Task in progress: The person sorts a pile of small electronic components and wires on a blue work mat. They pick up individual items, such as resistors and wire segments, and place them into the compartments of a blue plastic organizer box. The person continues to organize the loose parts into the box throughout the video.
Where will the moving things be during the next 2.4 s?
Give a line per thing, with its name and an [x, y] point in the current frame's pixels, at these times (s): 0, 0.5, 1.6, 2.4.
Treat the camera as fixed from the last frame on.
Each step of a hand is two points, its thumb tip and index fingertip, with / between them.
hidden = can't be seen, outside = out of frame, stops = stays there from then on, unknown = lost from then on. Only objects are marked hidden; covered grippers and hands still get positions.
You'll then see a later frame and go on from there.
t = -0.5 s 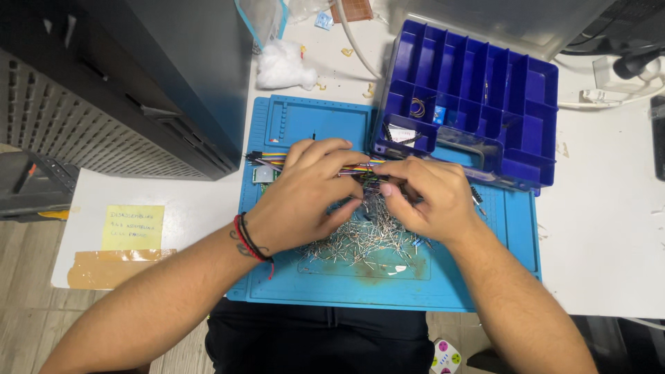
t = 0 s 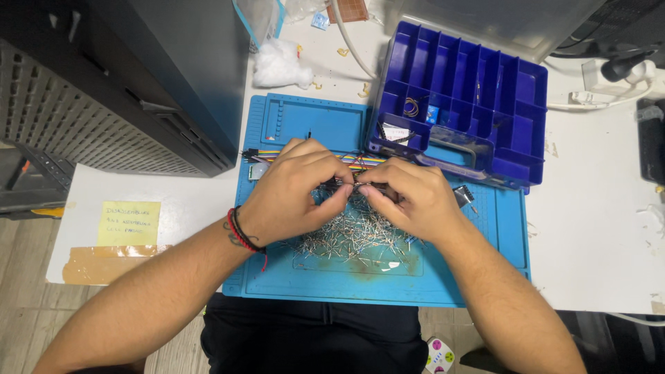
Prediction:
bunch of small black components with wire leads: [378, 189] [382, 193] [392, 201] [382, 195]
right hand: [366, 185]/[361, 181] [361, 191]/[361, 189] [369, 195]/[371, 200] [365, 188]/[364, 185]

